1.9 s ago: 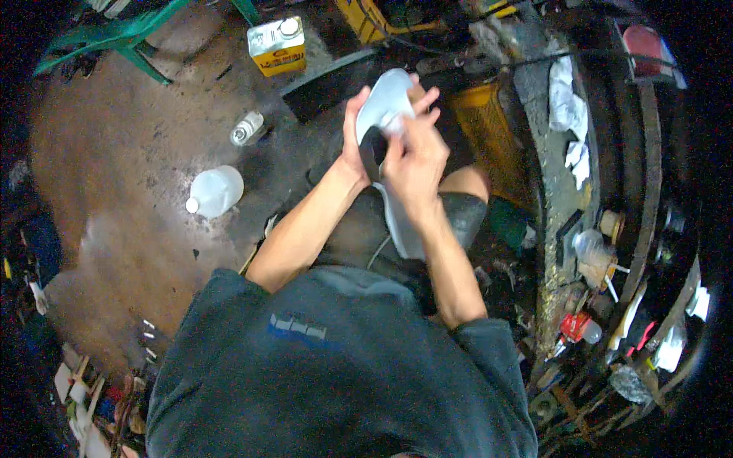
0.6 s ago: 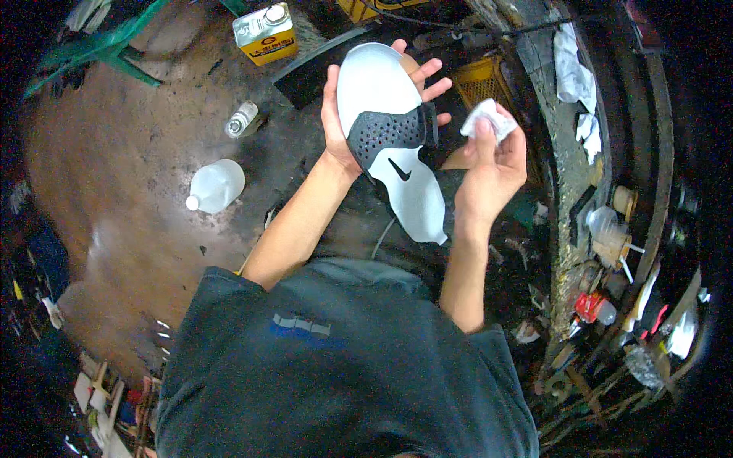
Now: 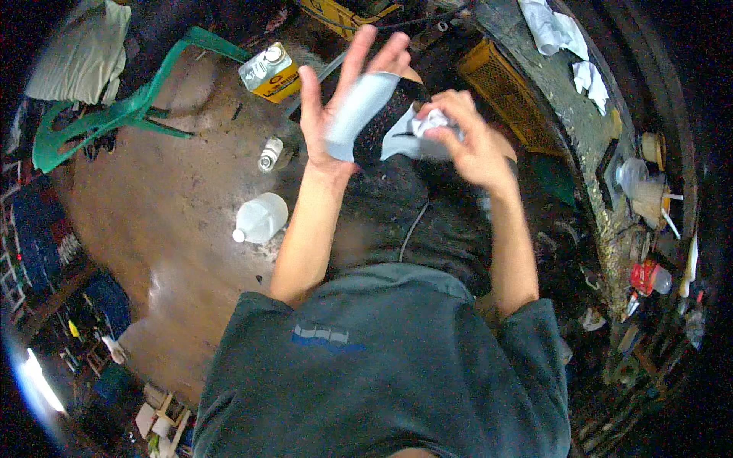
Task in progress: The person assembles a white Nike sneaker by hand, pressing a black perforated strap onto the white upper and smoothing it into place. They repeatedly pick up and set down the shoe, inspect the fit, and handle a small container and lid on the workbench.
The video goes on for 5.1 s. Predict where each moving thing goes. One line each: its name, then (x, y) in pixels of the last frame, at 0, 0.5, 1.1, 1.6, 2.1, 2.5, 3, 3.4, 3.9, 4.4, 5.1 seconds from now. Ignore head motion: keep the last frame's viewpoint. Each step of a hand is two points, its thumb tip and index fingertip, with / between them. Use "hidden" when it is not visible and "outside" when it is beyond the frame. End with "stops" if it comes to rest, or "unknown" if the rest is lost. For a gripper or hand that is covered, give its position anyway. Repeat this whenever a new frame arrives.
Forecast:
white Nike shoe sole with black perforated band: (387, 123) (436, 132) (409, 127) (411, 128) (439, 117) (397, 126) (423, 135) (413, 141) stops
small crumpled white cloth: (432, 123) (522, 81) (429, 137) (429, 150) (453, 140) (474, 200) (467, 204) (452, 180) (441, 178) stops
left hand: (291, 69)/(370, 31) (390, 104)/(468, 105) (375, 121)/(412, 95) (376, 129)/(412, 89) (369, 112)/(410, 85) (340, 133)/(384, 72) (339, 149)/(406, 96) (378, 145)/(398, 98) stops
right hand: (430, 134)/(424, 116) (518, 89)/(518, 66) (431, 153)/(434, 142) (431, 155)/(433, 147) (436, 139)/(445, 129) (487, 192)/(477, 180) (453, 167)/(455, 148) (433, 157)/(434, 150) (427, 156)/(428, 147) stops

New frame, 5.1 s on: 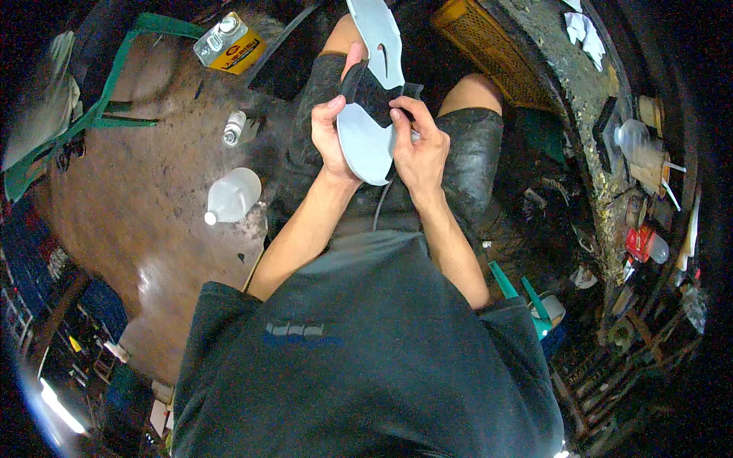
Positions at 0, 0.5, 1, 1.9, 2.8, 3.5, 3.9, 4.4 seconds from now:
small crumpled white cloth: (415, 134) (418, 135) (406, 140) (421, 126) (425, 125) (423, 124) (410, 122) (412, 119)
right hand: (396, 111)/(396, 102) (404, 111)/(401, 100) (411, 109)/(407, 105) (405, 102)/(409, 101) (402, 100)/(409, 100) (402, 102)/(405, 98) (398, 100)/(401, 98) (400, 95)/(404, 93)

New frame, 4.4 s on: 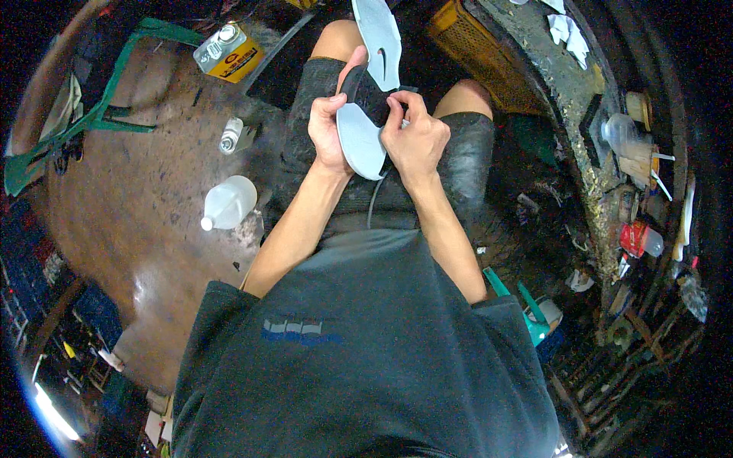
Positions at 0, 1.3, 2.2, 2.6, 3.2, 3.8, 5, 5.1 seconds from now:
white Nike shoe sole with black perforated band: (371, 94) (429, 71) (427, 98) (422, 106) (424, 102) (418, 100) (429, 88) (436, 90)
small crumpled white cloth: (404, 123) (417, 186) (424, 191) (424, 193) (431, 189) (430, 184) (452, 185) (457, 185)
left hand: (338, 96)/(363, 52) (432, 83)/(385, 22) (388, 78)/(384, 64) (379, 81)/(376, 87) (383, 83)/(384, 89) (376, 94)/(379, 69) (388, 78)/(382, 46) (394, 88)/(389, 45)
right hand: (393, 100)/(397, 97) (431, 123)/(419, 128) (409, 149)/(418, 145) (405, 153)/(412, 153) (405, 150)/(416, 145) (413, 144)/(419, 139) (430, 145)/(440, 144) (438, 143)/(447, 143)

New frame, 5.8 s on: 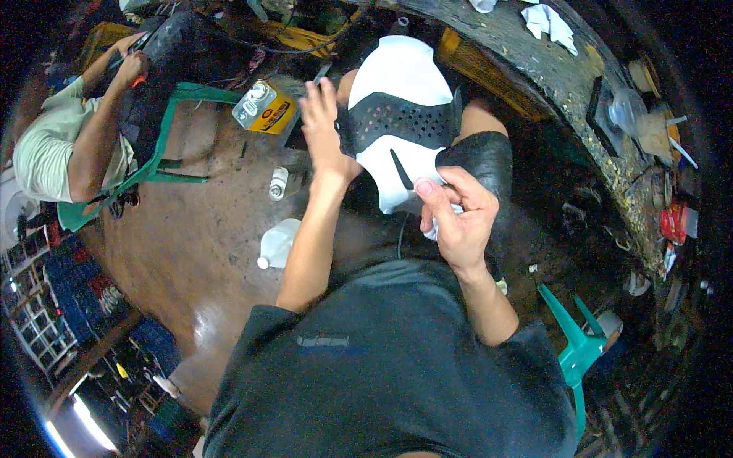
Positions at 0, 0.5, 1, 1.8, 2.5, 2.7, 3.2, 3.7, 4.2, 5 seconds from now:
white Nike shoe sole with black perforated band: (399, 133) (366, 153) (385, 154) (352, 154) (360, 153) (360, 152) (362, 151) (352, 141) stops
small crumpled white cloth: (440, 224) (396, 215) (423, 203) (417, 211) (416, 219) (417, 218) (422, 213) (435, 175) (451, 139) (461, 197)
left hand: (372, 118)/(340, 83) (310, 173)/(312, 156) (324, 183)/(331, 185) (343, 217)/(340, 181) (355, 216)/(353, 179) (356, 208)/(354, 179) (367, 220)/(359, 180) (273, 175)/(291, 171) (348, 219)/(354, 169) (453, 190)/(453, 183)
right hand: (420, 181)/(420, 177) (380, 179)/(374, 194) (419, 164)/(404, 168) (387, 187)/(392, 201) (390, 214)/(401, 212) (390, 208)/(401, 212) (410, 180)/(403, 205) (434, 186)/(436, 154) (463, 151)/(452, 123) (467, 194)/(461, 171)

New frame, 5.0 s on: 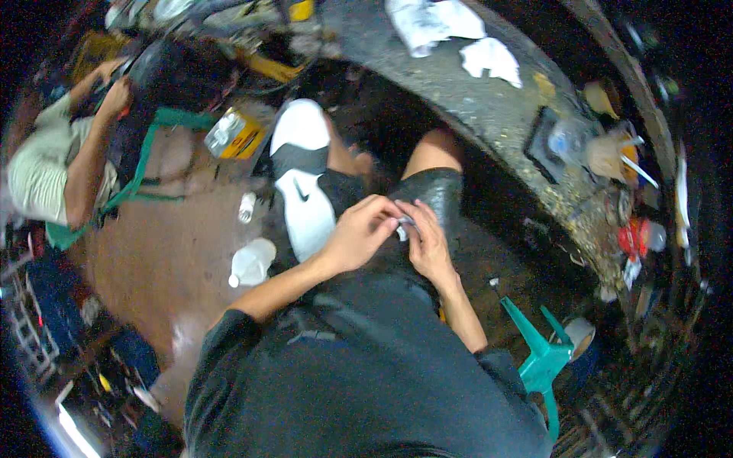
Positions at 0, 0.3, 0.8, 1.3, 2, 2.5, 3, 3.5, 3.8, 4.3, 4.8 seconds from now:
small crumpled white cloth: (403, 226) (479, 150) (494, 102) stops
left hand: (392, 221)/(393, 215) (320, 118)/(387, 117) (360, 106)/(399, 85) (365, 142)/(390, 136) (526, 174)/(543, 196) (527, 247)/(522, 228) (520, 233)/(523, 210) (515, 217)/(502, 199) (515, 224)/(499, 199) (497, 254)/(500, 233) (495, 196)/(478, 180)
right hand: (407, 223)/(401, 204) (479, 150)/(487, 122) (482, 179)/(484, 151) (566, 136)/(561, 127) (581, 221)/(572, 215) (530, 258)/(527, 233) (521, 241)/(517, 216) (518, 239)/(511, 209) (516, 228)/(506, 200) (516, 227)/(503, 214) (496, 224)/(486, 196)

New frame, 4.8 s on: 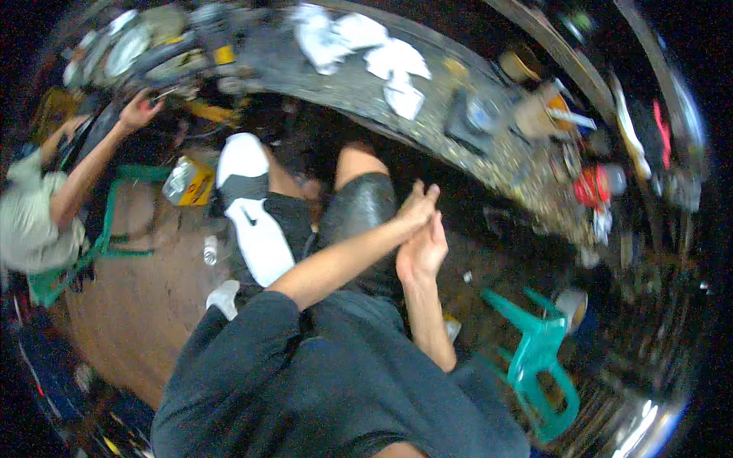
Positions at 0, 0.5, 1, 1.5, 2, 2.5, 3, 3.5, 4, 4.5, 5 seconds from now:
left hand: (438, 188)/(419, 179) (431, 176)/(430, 185) (469, 201)/(458, 199) (448, 193)/(459, 207) (379, 147)/(432, 138) (456, 188)/(462, 157) (463, 266)/(493, 238) (367, 119)/(427, 109) (329, 115)/(326, 161) (310, 121)/(375, 93) (338, 138)/(385, 139)
right hand: (442, 213)/(427, 190) (428, 201)/(421, 186) (461, 200)/(440, 189) (456, 205)/(448, 180) (499, 219)/(471, 196) (536, 262)/(517, 190) (543, 294)/(519, 202) (475, 207)/(454, 200) (467, 191)/(440, 225) (461, 175)/(407, 129) (509, 123)/(507, 112)

